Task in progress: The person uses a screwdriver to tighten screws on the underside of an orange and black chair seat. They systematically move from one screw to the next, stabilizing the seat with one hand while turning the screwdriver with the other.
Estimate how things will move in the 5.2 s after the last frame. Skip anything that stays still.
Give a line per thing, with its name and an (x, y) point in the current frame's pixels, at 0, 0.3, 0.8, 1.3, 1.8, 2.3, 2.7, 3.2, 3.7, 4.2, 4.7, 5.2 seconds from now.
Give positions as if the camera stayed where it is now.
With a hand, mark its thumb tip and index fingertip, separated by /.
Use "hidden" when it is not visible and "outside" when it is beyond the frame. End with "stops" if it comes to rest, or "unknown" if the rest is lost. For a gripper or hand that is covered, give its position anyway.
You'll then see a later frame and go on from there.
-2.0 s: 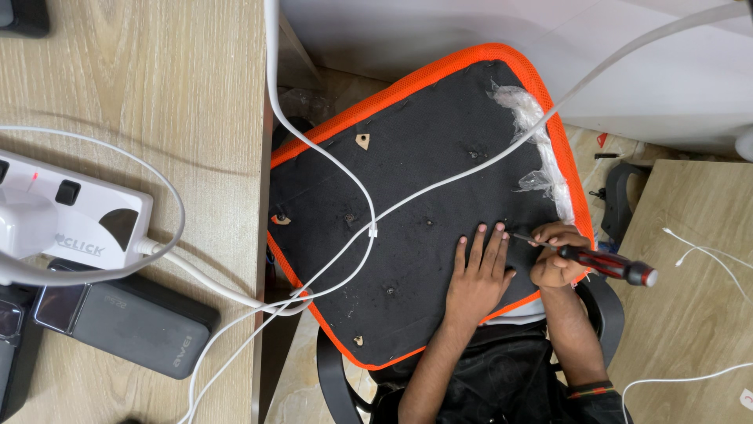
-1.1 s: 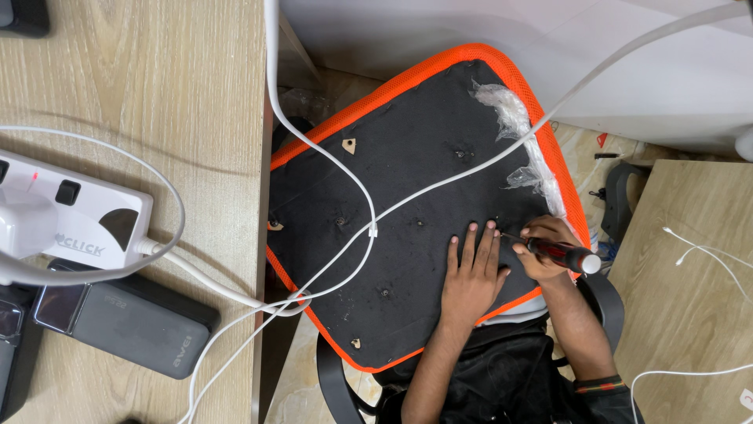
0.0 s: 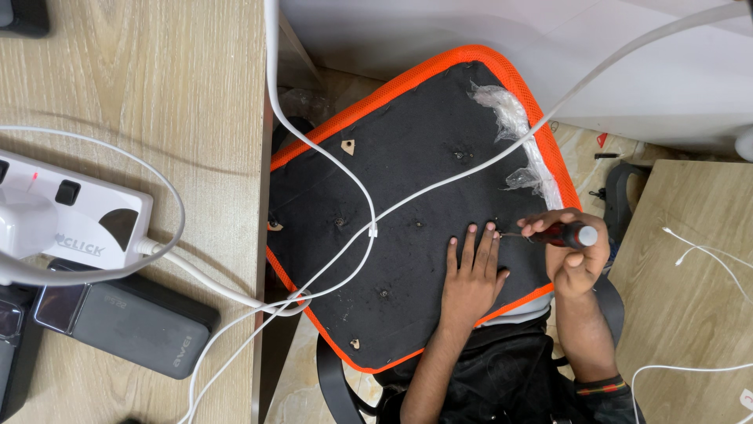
red and black screwdriver: (553, 236) (555, 248) (555, 266) (545, 264) (556, 248) (555, 260) (553, 258) (553, 247) (530, 236) (556, 236) stops
right hand: (577, 258)/(566, 219) (575, 269)/(556, 248) (560, 301)/(549, 276) (538, 295)/(537, 262) (576, 275)/(562, 240) (580, 303)/(550, 272) (573, 293)/(565, 250) (576, 238)/(543, 231) (501, 236)/(515, 216) (512, 233)/(511, 231) (507, 232)/(516, 227) (506, 233)/(516, 225)

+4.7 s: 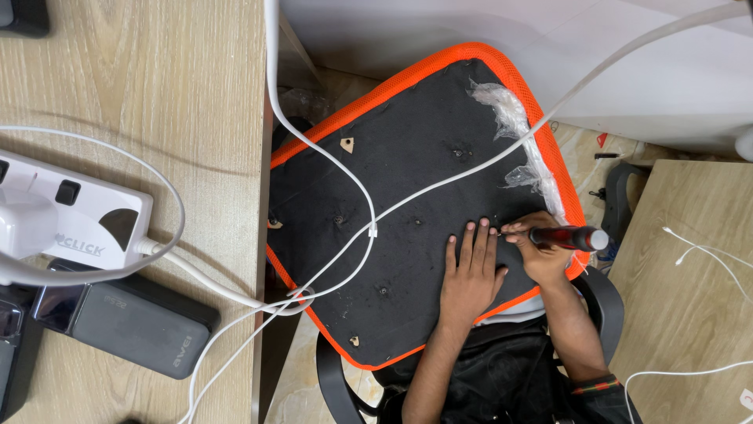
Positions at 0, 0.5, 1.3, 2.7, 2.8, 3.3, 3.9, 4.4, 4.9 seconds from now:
orange and black chair seat: (416, 207) (416, 209) (420, 208) (425, 207) (426, 207) (444, 201) (483, 199) (488, 200) (460, 199)
red and black screwdriver: (554, 237) (557, 238) (563, 233) (563, 238) (566, 229) (592, 232) (633, 251) (628, 259) (615, 241)
left hand: (507, 268)/(491, 231) (505, 269)/(490, 232) (508, 270)/(492, 233) (512, 270)/(496, 234) (512, 270)/(496, 234) (523, 269)/(513, 235) (540, 281)/(541, 247) (543, 280)/(545, 244) (530, 278)/(530, 239)
right hand: (508, 232)/(517, 227) (506, 233)/(516, 225) (510, 239)/(518, 231) (517, 234)/(528, 221) (520, 232)/(525, 221) (542, 232)/(550, 226) (575, 250)/(589, 241) (578, 250)/(580, 245) (558, 239)/(564, 234)

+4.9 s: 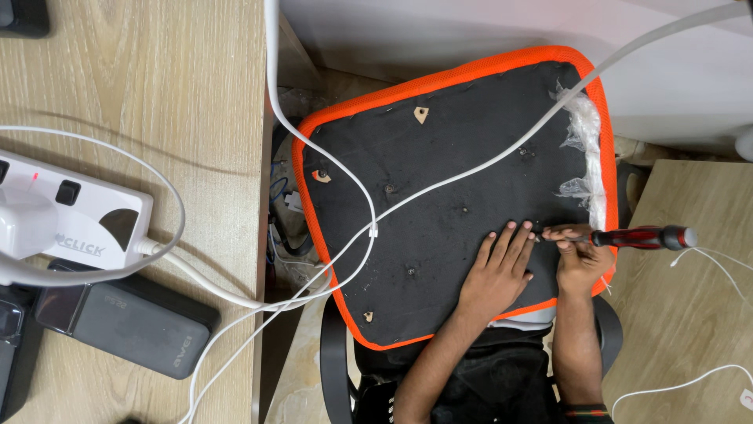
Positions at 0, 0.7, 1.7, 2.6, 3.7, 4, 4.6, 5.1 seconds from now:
orange and black chair seat: (460, 197) (438, 202) stops
red and black screwdriver: (616, 238) (529, 194) (545, 211) (569, 231) (596, 231) (588, 248) (583, 242) (593, 234)
left hand: (531, 276)/(530, 236) (515, 268)/(509, 237) (512, 262)/(494, 227) (515, 262)/(500, 258) (518, 267)/(514, 234) stops
right hand: (559, 237)/(565, 232) (544, 232)/(539, 232) (519, 217)/(534, 201) (523, 257)/(535, 224) (543, 231)/(580, 207) (543, 241)/(557, 222) (539, 237)/(539, 232) (539, 233)/(546, 224)

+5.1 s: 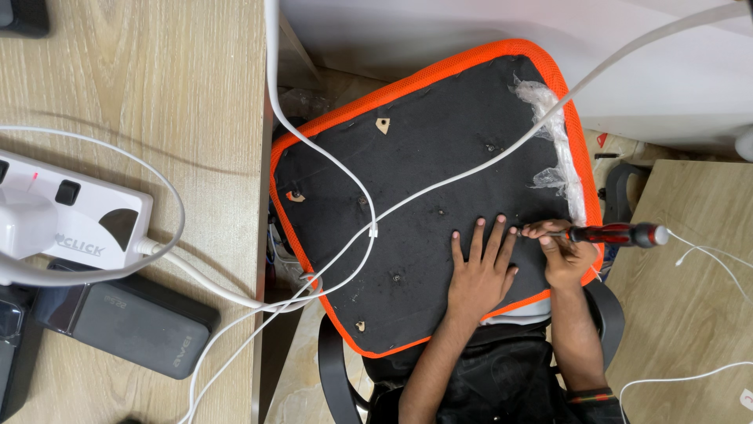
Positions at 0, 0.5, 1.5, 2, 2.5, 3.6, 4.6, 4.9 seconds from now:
red and black screwdriver: (593, 234) (584, 235) (586, 232) (581, 221) (600, 224) (565, 209) (580, 218) (579, 230)
left hand: (517, 268)/(512, 230) (516, 268)/(513, 231) (516, 268)/(514, 231) (517, 268)/(513, 231) (517, 268)/(513, 231) (506, 258)/(504, 246) (506, 260)/(496, 266) (505, 259)/(501, 253)
right hand: (539, 234)/(546, 224) (533, 233)/(543, 229) (528, 236)/(540, 227) (531, 237)/(540, 225) (540, 233)/(545, 223) (527, 249)/(529, 239) (529, 243)/(538, 236) (523, 245)/(530, 240)

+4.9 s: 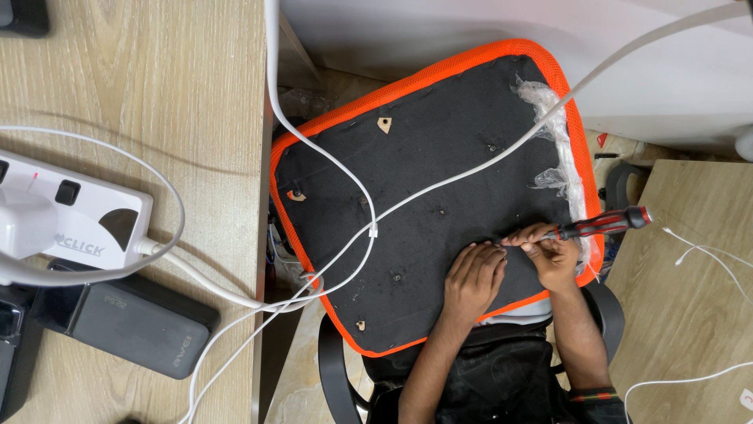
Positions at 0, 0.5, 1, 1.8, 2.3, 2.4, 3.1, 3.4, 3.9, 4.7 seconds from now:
orange and black chair seat: (441, 198) (441, 197) (440, 197) (441, 198) (448, 196) (451, 196) (477, 192) (491, 191) stops
red and black screwdriver: (579, 230) (559, 239) (485, 264) (494, 275) (500, 272) (512, 275) (630, 242) (573, 243) (490, 250) (477, 290)
left hand: (505, 259)/(501, 252) (508, 263)/(498, 250) (494, 263)/(487, 260) (499, 263)/(492, 261) (492, 277)/(484, 268) (490, 274)/(488, 271) (410, 263)/(416, 250) (418, 260)/(424, 254) (423, 258)/(425, 248) (428, 258)/(428, 250)
right hand: (522, 245)/(530, 240) (520, 252)/(523, 245) (513, 245)/(512, 241) (517, 251)/(511, 244) (525, 243)/(521, 244) (534, 242)/(529, 246) (570, 236)/(580, 234) (520, 250)/(525, 245) (452, 250)/(451, 251) (436, 262)/(443, 262)

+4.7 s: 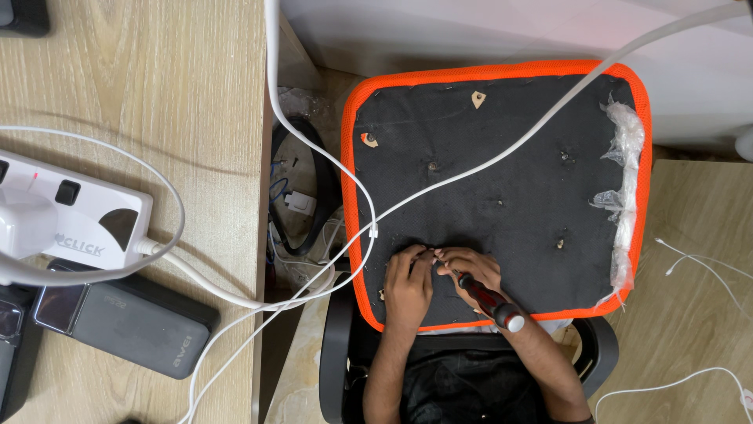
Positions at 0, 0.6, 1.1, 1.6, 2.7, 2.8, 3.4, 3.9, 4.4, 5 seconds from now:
orange and black chair seat: (497, 193) (494, 192) (492, 193) (492, 192) (499, 181) (505, 181) (515, 186) stops
red and black screwdriver: (479, 292) (450, 289) (442, 287) (452, 277) (466, 257) (466, 260) (478, 272) (485, 261) (473, 289) (458, 277)
left hand: (430, 260)/(430, 251) (428, 262)/(429, 254) (423, 261)/(425, 255) (419, 258)/(424, 248) (448, 247)/(449, 238) (451, 248)/(450, 240) (449, 247)/(448, 240) (445, 248)/(443, 250) (458, 248)/(445, 251) (452, 254)/(445, 250)
right hand: (438, 264)/(445, 264) (436, 261)/(440, 260) (436, 259)/(433, 261) (431, 264)/(436, 259) (453, 276)/(463, 242) (447, 269)/(462, 243) (458, 280)/(467, 257) (474, 269)/(467, 253) (454, 314)/(462, 291) (452, 274)/(446, 267)

